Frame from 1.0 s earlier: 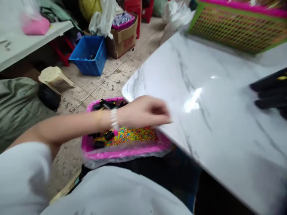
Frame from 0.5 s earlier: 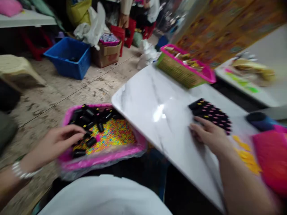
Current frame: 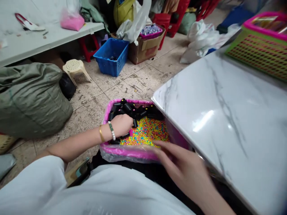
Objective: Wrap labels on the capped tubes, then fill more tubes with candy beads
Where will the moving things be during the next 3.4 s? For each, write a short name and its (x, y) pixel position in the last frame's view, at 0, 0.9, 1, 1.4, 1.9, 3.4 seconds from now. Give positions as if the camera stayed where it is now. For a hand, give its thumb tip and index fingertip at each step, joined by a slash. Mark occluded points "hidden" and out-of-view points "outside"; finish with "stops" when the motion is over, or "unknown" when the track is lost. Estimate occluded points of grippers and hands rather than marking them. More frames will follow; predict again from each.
black plastic tube: hidden hidden hidden (144, 138) (144, 139) (154, 140)
black plastic tube: hidden hidden hidden (160, 141) (157, 139) (163, 147)
left hand: (131, 124)/(128, 127) (139, 130)/(137, 130) (140, 132)/(139, 131) (144, 143)/(147, 137) (144, 146)/(149, 139) (155, 149)/(161, 136)
right hand: (160, 151)/(154, 143) (154, 132)/(148, 133) (152, 136)/(145, 134) (158, 145)/(155, 137) (158, 143)/(153, 134) (163, 150)/(162, 140)

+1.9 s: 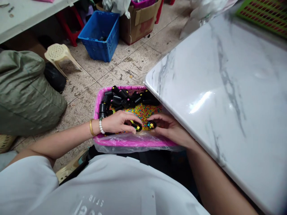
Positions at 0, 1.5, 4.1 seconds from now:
black plastic tube: (138, 127) (146, 127) outside
black plastic tube: (152, 125) (156, 134) outside
left hand: (138, 133)/(143, 126) (147, 137)/(153, 123) outside
right hand: (153, 129)/(148, 121) (156, 137)/(156, 127) outside

